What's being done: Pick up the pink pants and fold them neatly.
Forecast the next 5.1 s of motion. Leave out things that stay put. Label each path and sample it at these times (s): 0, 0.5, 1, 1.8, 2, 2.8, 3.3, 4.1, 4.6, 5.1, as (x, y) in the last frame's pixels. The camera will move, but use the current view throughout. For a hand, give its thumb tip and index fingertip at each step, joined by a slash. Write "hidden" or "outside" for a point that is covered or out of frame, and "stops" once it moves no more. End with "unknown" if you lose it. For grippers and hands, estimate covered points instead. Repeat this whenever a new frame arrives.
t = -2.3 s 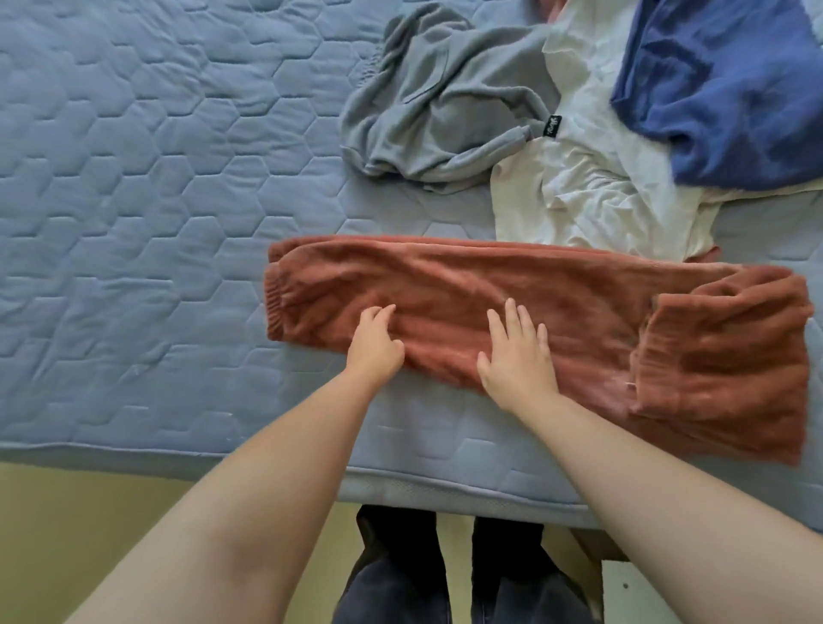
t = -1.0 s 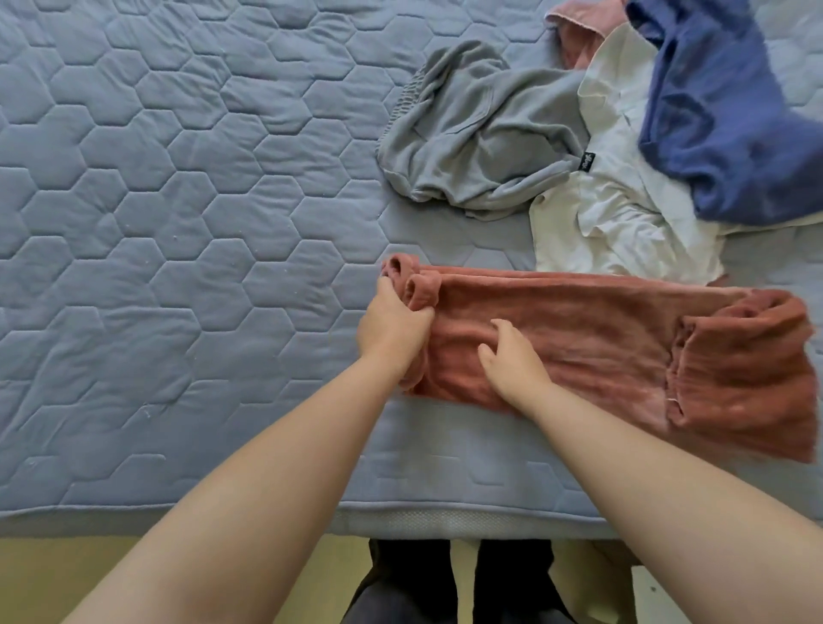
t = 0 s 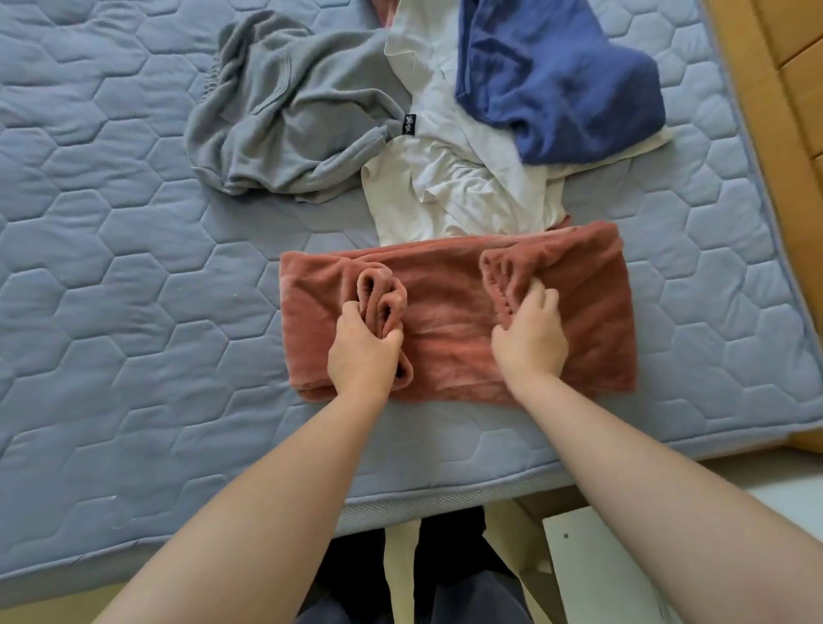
pink fleece pants: (457, 319) (470, 316) (477, 314) (548, 293) (576, 300) (560, 314) (605, 305) (564, 330) (572, 328) (571, 322)
left hand: (395, 324)/(372, 318) (451, 347)/(432, 311) (350, 316)/(329, 316) (611, 311)/(587, 287) (669, 323)/(647, 295) (563, 315)/(514, 303) (542, 353)/(527, 326) (477, 305)/(492, 334) (493, 340)/(482, 304) (586, 355)/(581, 300)
right hand: (500, 326)/(530, 286) (475, 345)/(495, 305) (424, 339)/(427, 311) (621, 330)/(578, 338) (679, 326)/(631, 327) (595, 319)/(610, 320) (619, 371)/(590, 364) (588, 249)/(591, 264) (607, 246)/(611, 251) (673, 347)/(615, 348)

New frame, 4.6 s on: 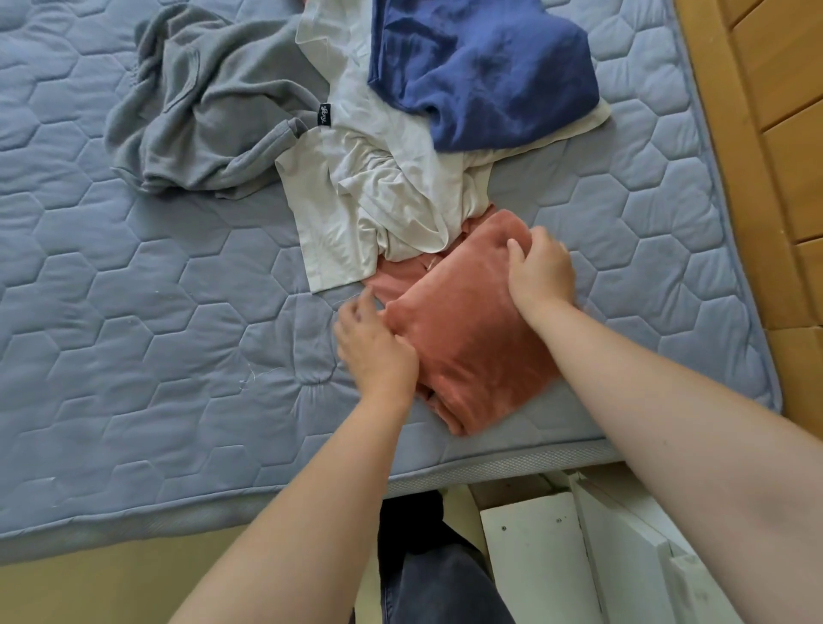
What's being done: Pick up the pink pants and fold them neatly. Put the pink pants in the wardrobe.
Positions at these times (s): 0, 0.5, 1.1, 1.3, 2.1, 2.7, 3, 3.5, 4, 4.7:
pink fleece pants: (473, 324) (490, 316) (491, 328) (508, 382) hidden hidden hidden hidden hidden hidden
left hand: (387, 337)/(380, 300) (493, 351)/(488, 295) (481, 346)/(474, 290) (482, 382)/(480, 302) unknown
right hand: (514, 238)/(524, 243) (595, 343)/(542, 343) (511, 348)/(516, 345) (530, 378)/(548, 379) unknown

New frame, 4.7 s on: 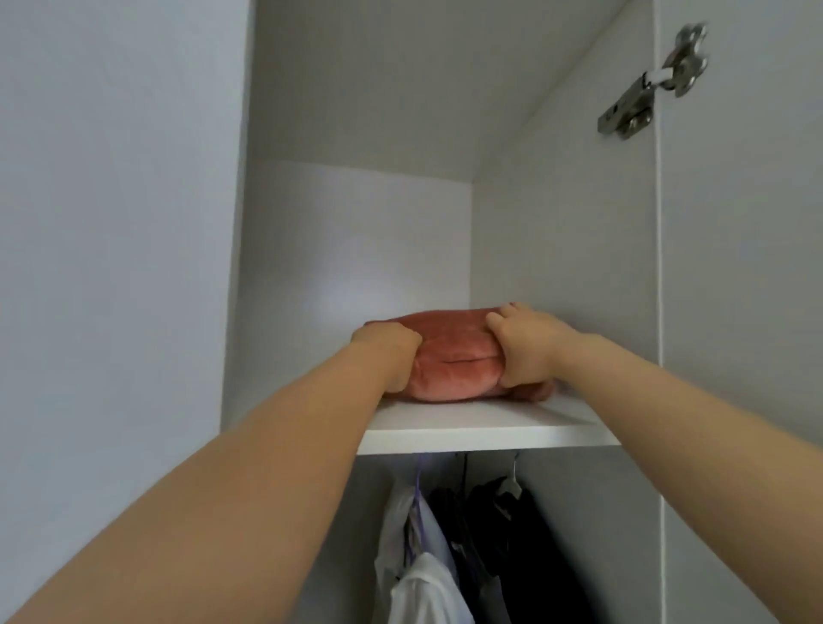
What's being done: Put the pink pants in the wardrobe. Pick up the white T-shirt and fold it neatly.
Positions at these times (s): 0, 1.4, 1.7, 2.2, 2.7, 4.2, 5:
pink fleece pants: (453, 355) (432, 334) (430, 333) (431, 336) (428, 331) hidden hidden
left hand: (402, 370)/(410, 353) (358, 382)/(335, 386) (360, 381)/(340, 384) (362, 385)/(337, 392) (383, 390)/(359, 403) unknown
right hand: (495, 378)/(491, 334) (413, 356)/(412, 361) (416, 362)/(397, 353) (431, 361)/(413, 345) (413, 359)/(420, 359) unknown

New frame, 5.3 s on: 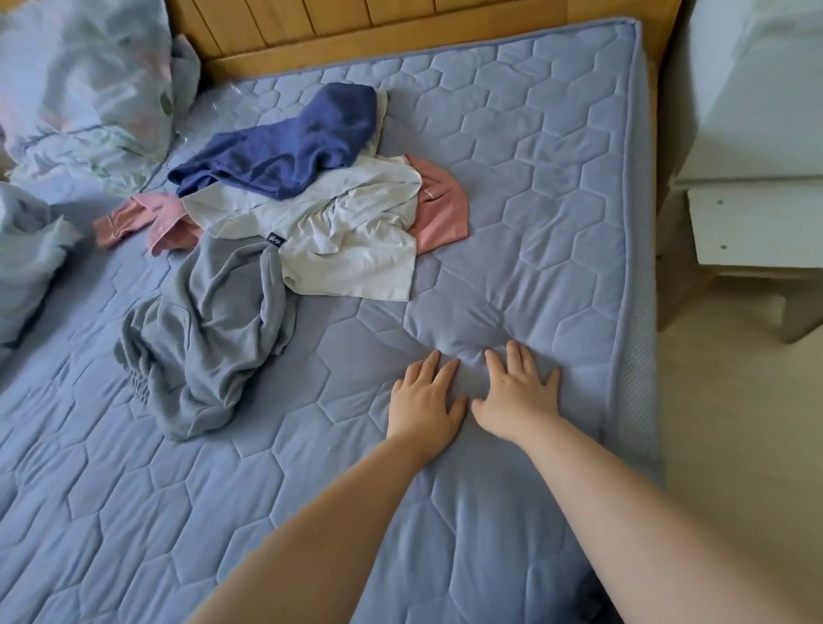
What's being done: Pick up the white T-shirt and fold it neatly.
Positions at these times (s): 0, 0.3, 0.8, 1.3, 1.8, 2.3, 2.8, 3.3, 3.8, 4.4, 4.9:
white T-shirt: (337, 225) (337, 225) (352, 227) (417, 315) (422, 305) (432, 304) (499, 312) (503, 365) (527, 346) (506, 378) (521, 394)
left hand: (460, 392)/(451, 355) (408, 352)/(414, 341) (402, 323)/(412, 321) (514, 517)/(533, 494) (403, 426)/(406, 354) (406, 383)/(402, 371) (487, 343)/(506, 347) (463, 392)/(447, 341) (457, 413)/(463, 370) (453, 428)/(431, 342) (471, 433)/(473, 448)
right hand: (472, 391)/(489, 344) (489, 392)/(489, 342) (497, 379)/(500, 346) (576, 412)/(568, 403) (482, 474)/(512, 457) (515, 476)/(531, 497) (607, 417)/(599, 426) (545, 412)/(580, 383) (566, 392)/(579, 380) (551, 444)/(612, 384) (543, 413)/(561, 342)

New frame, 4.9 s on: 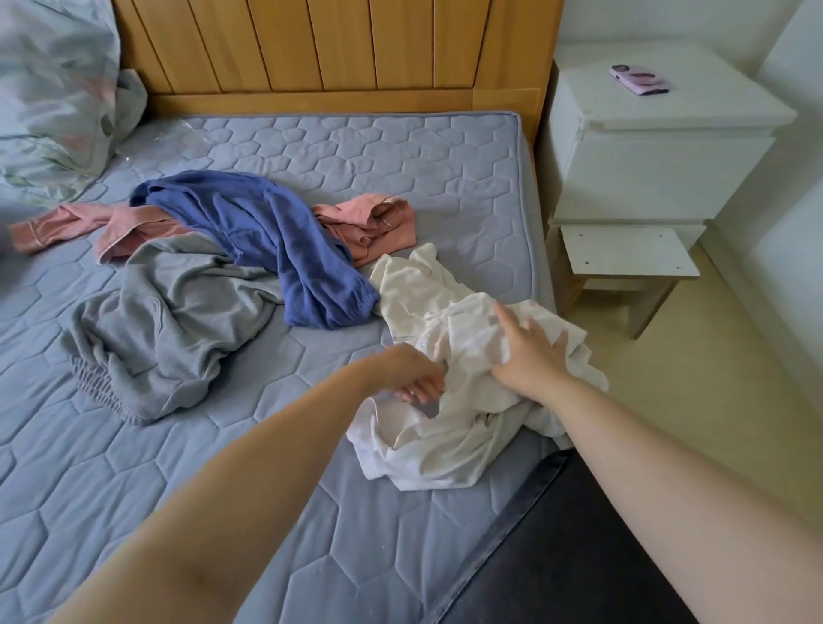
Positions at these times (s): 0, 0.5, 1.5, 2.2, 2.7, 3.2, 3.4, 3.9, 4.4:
white T-shirt: (463, 373) (459, 432) (473, 411) (487, 388) (477, 409) (477, 418) (481, 415) (482, 396) (503, 221)
left hand: (438, 377)/(440, 388) (416, 346)/(423, 330) (406, 316)/(409, 281) (414, 372)/(392, 384) (414, 338)/(426, 346) (475, 368)/(502, 369) (458, 366)/(459, 376) (486, 279)/(478, 295) outside
right hand: (490, 354)/(497, 302) (482, 361)/(489, 372) (525, 284)/(524, 315) (564, 266)/(554, 269) (567, 313)/(558, 330) (533, 375)/(549, 378) (597, 306)/(588, 308) (551, 236)/(537, 244) outside

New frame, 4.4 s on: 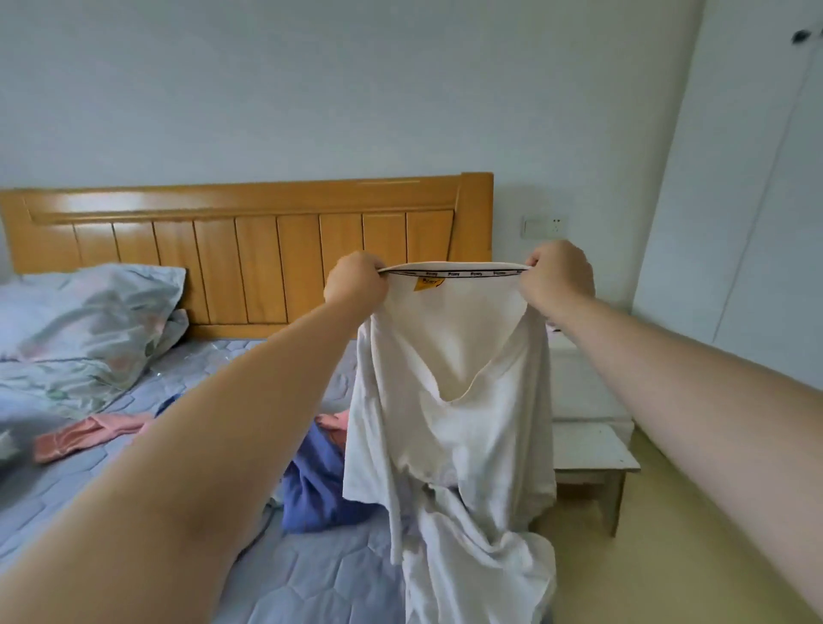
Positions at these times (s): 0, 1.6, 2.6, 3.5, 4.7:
white T-shirt: (457, 437) (396, 175) (390, 443) (386, 480) (396, 487)
left hand: (364, 283)/(386, 287) outside (308, 312)/(314, 308) (414, 533)/(412, 504) (385, 616)/(376, 606)
right hand: (543, 279)/(525, 279) outside (454, 295)/(448, 299) (452, 533)/(458, 514) (472, 614)/(471, 595)

